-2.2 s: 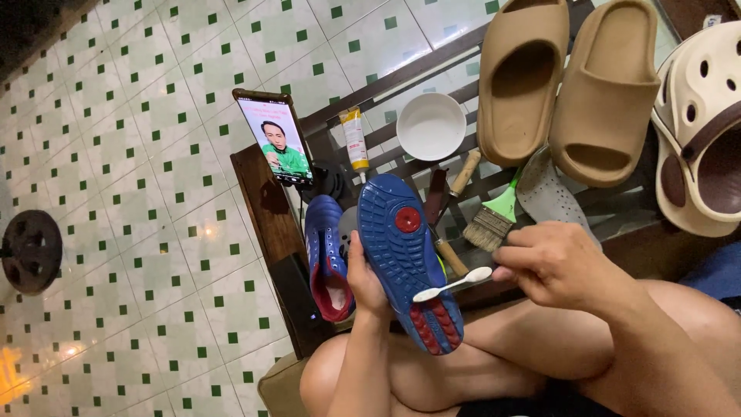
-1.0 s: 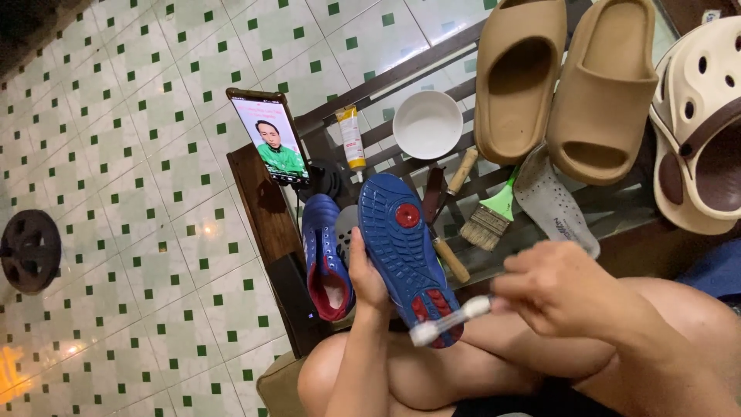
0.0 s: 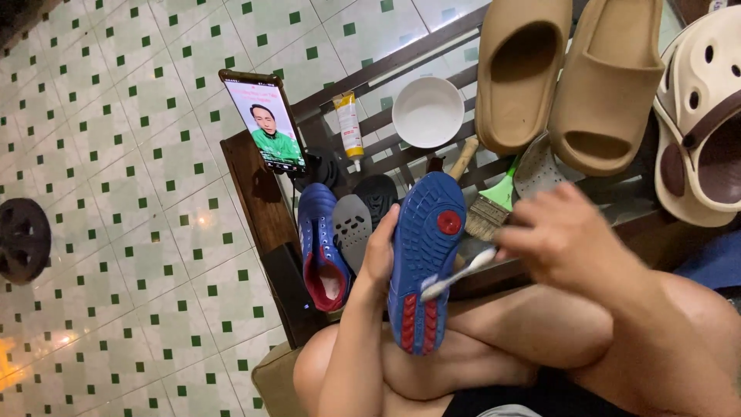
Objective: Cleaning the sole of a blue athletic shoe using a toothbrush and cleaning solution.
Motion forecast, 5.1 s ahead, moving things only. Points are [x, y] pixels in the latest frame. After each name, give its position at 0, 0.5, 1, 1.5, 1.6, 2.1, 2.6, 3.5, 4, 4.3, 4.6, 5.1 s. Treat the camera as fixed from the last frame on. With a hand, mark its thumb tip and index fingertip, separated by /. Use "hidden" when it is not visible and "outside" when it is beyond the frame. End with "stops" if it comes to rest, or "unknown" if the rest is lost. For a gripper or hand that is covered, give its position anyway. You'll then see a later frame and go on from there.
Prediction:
blue athletic shoe with red accents: [425, 261] [425, 260] [419, 258] [415, 259] [416, 258] [419, 268] [427, 270] [437, 275] [434, 277] stops
white toothbrush: [471, 268] [453, 321] [461, 300] [484, 233] [489, 220] [493, 216] [472, 251] [455, 244] [486, 188] [465, 223] [465, 249] [487, 218]
left hand: [393, 203]/[443, 218] [397, 202]/[432, 214] [388, 202]/[433, 218] [384, 204]/[427, 211] [382, 202]/[426, 211] [392, 205]/[426, 226] [393, 212]/[449, 223] [396, 236]/[439, 211] [388, 242]/[422, 212] [384, 247]/[416, 220] [388, 243]/[424, 225] [386, 248]/[420, 246]
right hand: [498, 241]/[506, 244] [462, 295]/[485, 288] [476, 279]/[496, 272] [520, 220]/[515, 217] [523, 210]/[528, 205] [527, 215]/[538, 219] [511, 235]/[512, 247] [487, 243]/[503, 241] [519, 201]/[517, 210] [493, 231]/[504, 220] [491, 245]/[507, 234] [517, 207]/[531, 206]

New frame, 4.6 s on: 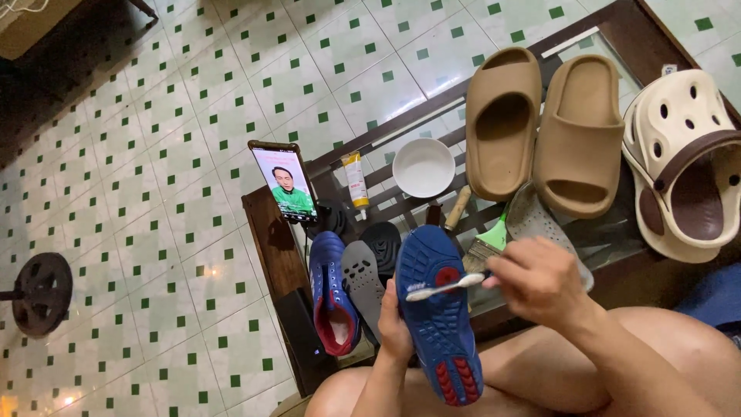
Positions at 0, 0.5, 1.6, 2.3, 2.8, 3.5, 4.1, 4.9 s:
blue athletic shoe with red accents: [437, 313] [434, 317] [428, 313] [425, 311] [428, 315] [439, 321] [431, 319] [424, 333]
white toothbrush: [459, 284] [476, 255] [462, 288] [472, 285] [485, 230] [484, 226] [462, 282] [507, 226]
left hand: [390, 280]/[421, 263] [388, 285]/[419, 283] [379, 283]/[414, 276] [374, 284]/[407, 283] [375, 300]/[406, 289] [387, 298]/[422, 294] [382, 287]/[415, 287] [400, 278]/[431, 297]
right hand: [480, 279]/[495, 269] [500, 244]/[514, 244] [481, 280]/[495, 268] [496, 276]/[507, 261] [509, 226]/[515, 224] [515, 236]/[518, 240] [492, 280]/[510, 285] [533, 223]/[536, 221]

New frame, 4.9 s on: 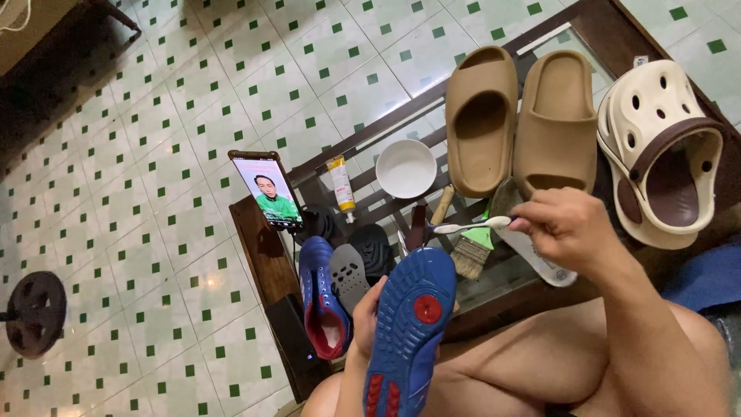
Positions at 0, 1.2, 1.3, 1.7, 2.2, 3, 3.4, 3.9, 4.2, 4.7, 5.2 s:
white toothbrush: [485, 225] [487, 291] [482, 255] [493, 221] [486, 279] [494, 231] [496, 260] [487, 253] [495, 273] [486, 233] [491, 265]
left hand: [385, 282]/[415, 298] [392, 279]/[411, 297] [391, 278]/[416, 295] [401, 281]/[419, 295] [395, 283]/[420, 286] [401, 278]/[422, 296] [397, 274]/[413, 300] [399, 276]/[423, 296] [395, 282]/[422, 298] [398, 283]/[408, 307] [401, 285]/[411, 311]
right hand: [509, 221]/[513, 219] [514, 281]/[515, 279] [517, 250]/[509, 252] [525, 224]/[528, 222] [513, 272]/[518, 272] [525, 233]/[526, 232] [521, 256]/[523, 259] [510, 249]/[508, 249] [520, 266]/[523, 267] [518, 230]/[517, 233] [517, 259]/[519, 262]

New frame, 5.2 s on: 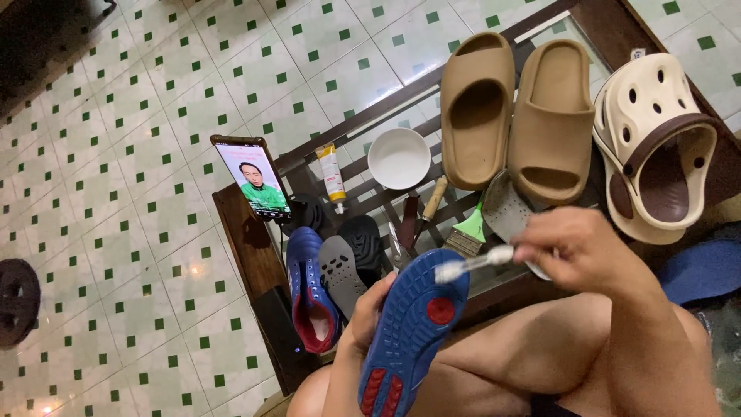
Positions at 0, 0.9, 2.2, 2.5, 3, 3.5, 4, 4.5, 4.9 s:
white toothbrush: [486, 259] [473, 244] [472, 274] [471, 247] [463, 282] [470, 242] [456, 294] [463, 247] [448, 293]
left hand: [393, 279]/[403, 305] [395, 278]/[409, 305] [402, 274]/[413, 297] [402, 276]/[415, 295] [404, 274]/[424, 296] [409, 275]/[437, 292] [406, 274]/[414, 292] [406, 272]/[428, 293] [405, 265]/[426, 286]
right hand: [514, 255]/[515, 257] [502, 235]/[508, 238] [497, 263]/[498, 260] [500, 240]/[502, 237] [490, 271]/[494, 269] [501, 234]/[518, 243] [483, 284]/[489, 279] [493, 244]/[505, 243] [480, 279]/[488, 280]

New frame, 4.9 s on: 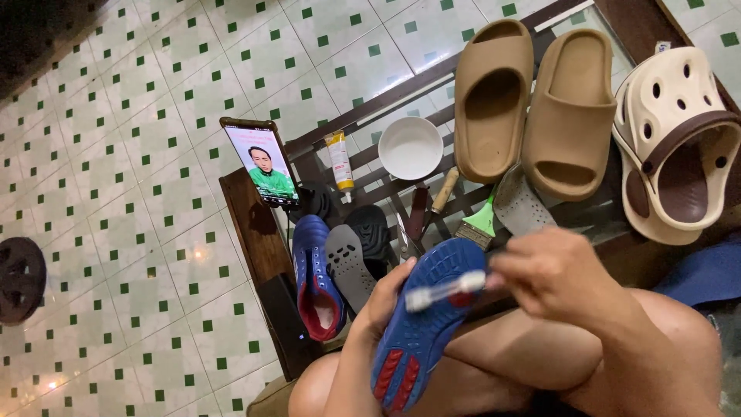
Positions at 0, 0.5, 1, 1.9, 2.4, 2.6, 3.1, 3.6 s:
blue athletic shoe with red accents: [428, 321] [425, 317] [423, 313] [401, 290] [404, 290] [410, 293] [419, 293] [423, 295]
white toothbrush: [459, 286] [451, 296] [448, 312] [454, 281] [478, 266] [460, 277] [479, 259] [456, 260]
left hand: [414, 257]/[435, 278] [411, 258]/[423, 273] [406, 248]/[441, 266] [352, 254]/[386, 257] [354, 257]/[392, 250] [358, 263]/[391, 253] [365, 265]/[403, 260] [370, 269]/[408, 256]
right hand: [492, 273]/[500, 275] [477, 280]/[497, 284] [474, 301]/[501, 298] [484, 274]/[500, 273] [511, 261]/[512, 256] [490, 266]/[503, 270] [511, 254]/[523, 256] [488, 258]/[503, 256]

